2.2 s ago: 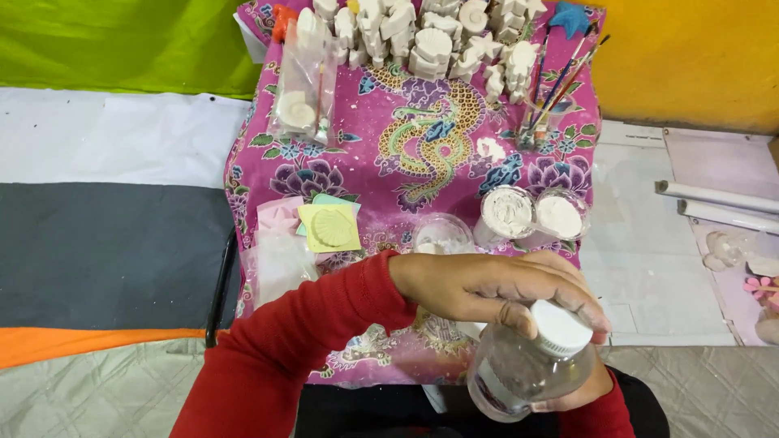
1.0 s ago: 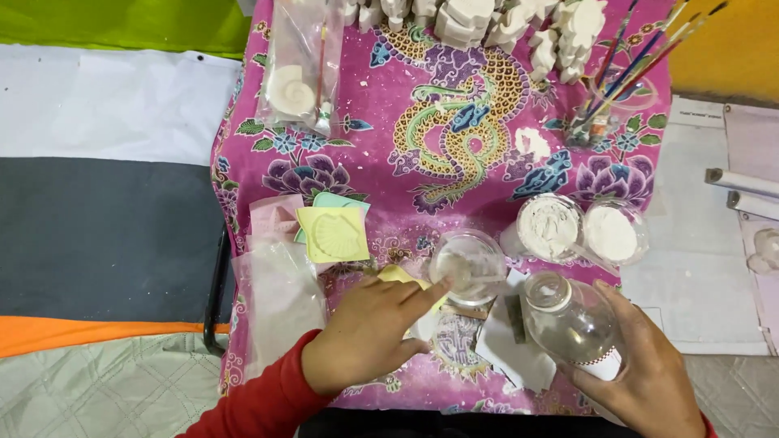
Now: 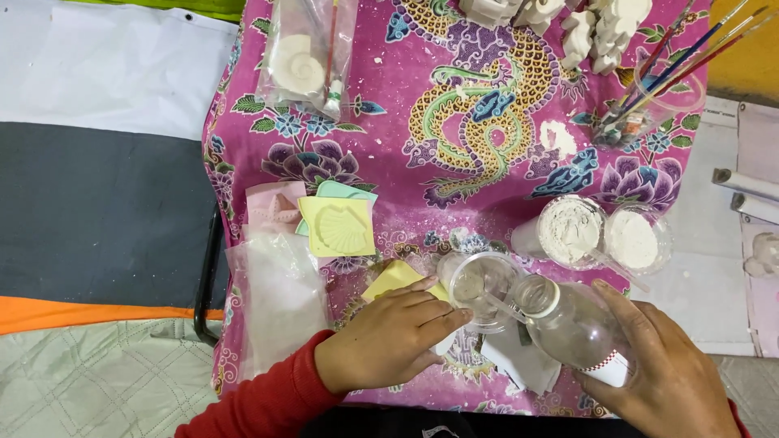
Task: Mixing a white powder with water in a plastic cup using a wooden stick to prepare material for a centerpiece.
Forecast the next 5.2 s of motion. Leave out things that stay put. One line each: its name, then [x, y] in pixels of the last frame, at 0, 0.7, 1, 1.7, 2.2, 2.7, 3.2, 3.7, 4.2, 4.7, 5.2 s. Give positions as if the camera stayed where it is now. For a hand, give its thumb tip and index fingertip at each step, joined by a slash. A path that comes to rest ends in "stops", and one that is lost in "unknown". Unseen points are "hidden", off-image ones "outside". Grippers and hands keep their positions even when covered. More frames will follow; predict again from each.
clear plastic water bottle: [577, 331] [573, 329] [572, 329] [572, 328] [572, 329] [572, 329] [606, 350] [523, 385] [515, 437] outside [743, 410]
white bottle cap: hidden hidden hidden hidden hidden hidden hidden [518, 407] outside outside outside
left hand: [438, 358]/[466, 315] [438, 360]/[466, 317] [437, 358]/[466, 316] [436, 361]/[465, 316] [435, 358]/[467, 315] [435, 361]/[465, 316] [437, 356]/[469, 300] [516, 422]/[526, 351] outside outside [520, 406]/[503, 251]
right hand: [585, 383]/[601, 283] [580, 382]/[594, 283] [582, 384]/[595, 285] [583, 381]/[594, 284] [586, 385]/[595, 287] [583, 381]/[595, 285] [572, 388]/[657, 305] [495, 436]/[574, 366] outside/[557, 407] outside [709, 430]/outside

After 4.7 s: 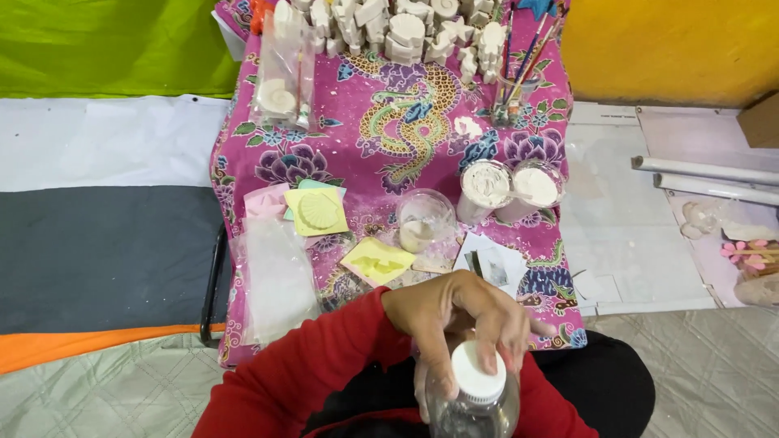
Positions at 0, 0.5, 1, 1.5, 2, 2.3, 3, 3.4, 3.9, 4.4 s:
clear plastic water bottle: [472, 402] [628, 284] [599, 222] [596, 221] stops
white bottle cap: [478, 370] [715, 251] [652, 194] [648, 190] [642, 188] stops
clear plastic mixing cup: [425, 220] [425, 220] [422, 219] [422, 221] [405, 234] [403, 239] [393, 232] stops
translucent stirring stick: hidden hidden hidden hidden [425, 230] [396, 243] [384, 241] [391, 242] [386, 241] [396, 239]
left hand: [446, 398]/[482, 367] [445, 282]/[415, 178] [439, 256]/[379, 173] [441, 249]/[380, 175] [427, 248]/[381, 204] [417, 253]/[390, 218] [407, 249]/[375, 209] [397, 231]/[382, 213] [407, 246]/[378, 209] [406, 239]/[383, 213]
right hand: outside/[525, 362] [596, 292]/[683, 251] [563, 218]/[655, 211] [557, 221]/[651, 209] [490, 272]/[508, 242] [399, 244]/[399, 233] [396, 233]/[380, 232] [390, 236]/[387, 238] [387, 241]/[380, 237] [396, 238]/[398, 236]

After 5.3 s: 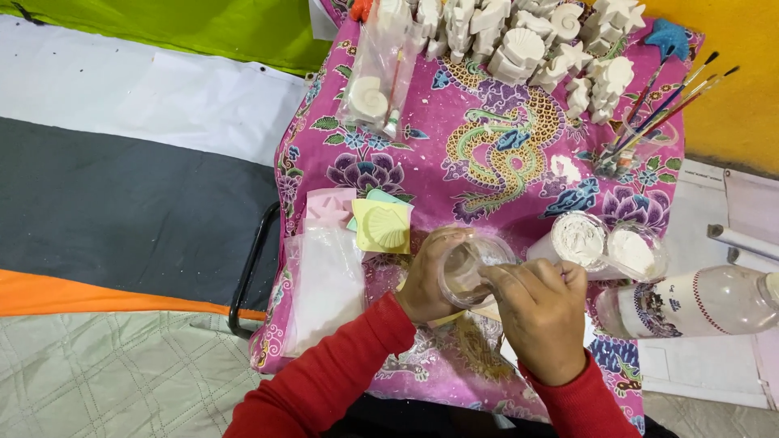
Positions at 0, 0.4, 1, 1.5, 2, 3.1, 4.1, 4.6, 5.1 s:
translucent stirring stick: [473, 266] [469, 273] [470, 260] [469, 262] [465, 267] [476, 279] [467, 294] [468, 291] [474, 296]
right hand: [486, 275]/[481, 270] [481, 272]/[479, 272] [487, 266]/[478, 263] [476, 268]/[474, 268] [471, 275]/[469, 268] [495, 272]/[485, 276] [479, 303]/[471, 297] [480, 287]/[477, 283] [489, 298]/[488, 291]

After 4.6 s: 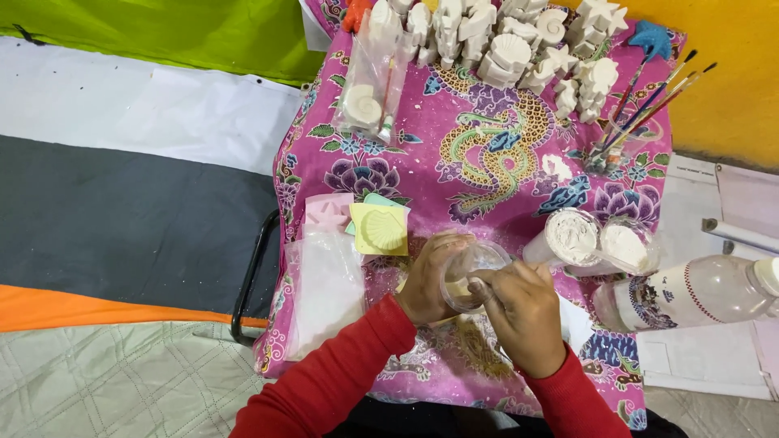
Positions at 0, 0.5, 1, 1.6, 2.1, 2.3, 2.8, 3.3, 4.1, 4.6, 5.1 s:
translucent stirring stick: [465, 287] [470, 292] [470, 289] [475, 283] [477, 280] [482, 282] [466, 281] [471, 279] [480, 274] [471, 280] [473, 276]
left hand: [485, 293]/[463, 248] [483, 292]/[454, 241] [479, 287]/[454, 241] [485, 293]/[460, 244] [487, 297]/[468, 253] [489, 309]/[468, 255] [486, 298]/[463, 251] [486, 294]/[466, 251] [489, 291]/[463, 249] [471, 276]/[460, 245] [487, 287]/[463, 248]
right hand: [476, 283]/[473, 279] [485, 293]/[485, 286] [494, 295]/[490, 285] [487, 284]/[485, 278] [490, 279]/[491, 278] [505, 278]/[491, 281] [486, 288]/[477, 281] [497, 280]/[485, 279] [499, 286]/[487, 283] [490, 300]/[486, 291] [497, 295]/[492, 285]

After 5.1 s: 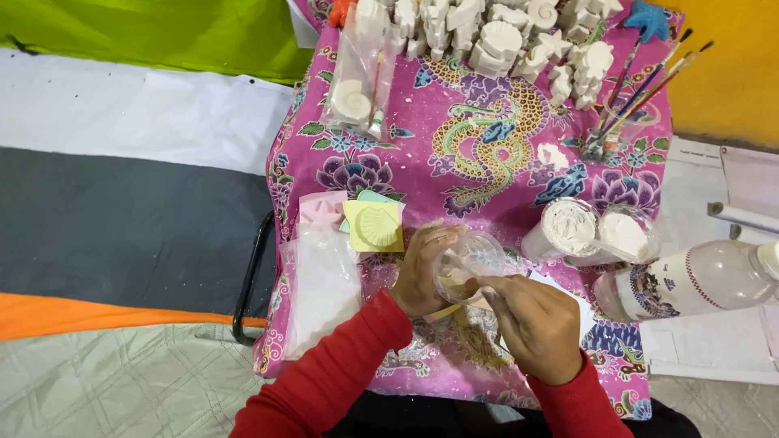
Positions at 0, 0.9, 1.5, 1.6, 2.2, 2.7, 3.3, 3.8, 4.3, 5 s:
clear plastic mixing cup: [469, 268] [468, 264] [466, 265] [467, 270] [469, 271] [469, 270] [480, 276] [469, 273] [462, 253] [452, 256]
translucent stirring stick: [464, 270] [478, 272] [482, 271] [480, 271] [462, 278] [459, 280] [474, 269] [463, 267] [475, 258] [461, 261]
left hand: [481, 280]/[454, 242] [483, 286]/[454, 239] [484, 283]/[453, 240] [484, 284]/[454, 242] [484, 289]/[458, 245] [480, 292]/[456, 242] [480, 281]/[461, 258] [485, 296]/[461, 239] [469, 296]/[463, 212] [474, 284]/[446, 221]
right hand: [489, 289]/[483, 279] [498, 283]/[502, 279] [501, 279]/[510, 280] [489, 272]/[500, 273] [475, 287]/[472, 276] [471, 286]/[469, 283] [487, 265]/[476, 268] [477, 274]/[470, 267] [487, 257]/[488, 255] [463, 263]/[475, 255]

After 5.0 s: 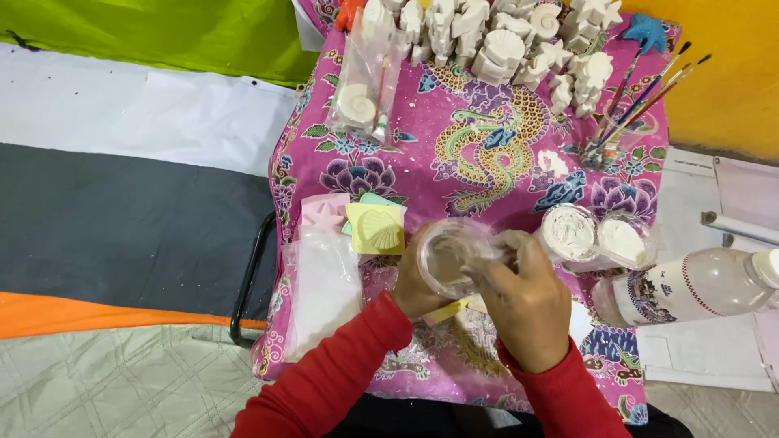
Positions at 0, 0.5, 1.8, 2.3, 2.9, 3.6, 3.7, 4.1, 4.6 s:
clear plastic mixing cup: [455, 258] [472, 281] [476, 288] [497, 235] [518, 229] [501, 251] [498, 255] [500, 272] [472, 330]
translucent stirring stick: [465, 263] [463, 290] [476, 294] [490, 230] [535, 218] [536, 247] [519, 241] [501, 266] [483, 341]
left hand: [476, 286]/[450, 224] [483, 298]/[475, 248] [484, 308]/[473, 251] [498, 271]/[510, 197] [518, 215]/[579, 202] [487, 222]/[570, 239] [485, 234]/[571, 243] [490, 318]/[539, 245] [501, 352]/[470, 285]
right hand: [467, 265]/[479, 257] [481, 285]/[482, 289] [483, 296]/[477, 294] [505, 233]/[504, 227] [568, 200]/[553, 188] [568, 244]/[553, 239] [554, 242]/[542, 228] [527, 264]/[557, 276] [505, 323]/[531, 354]

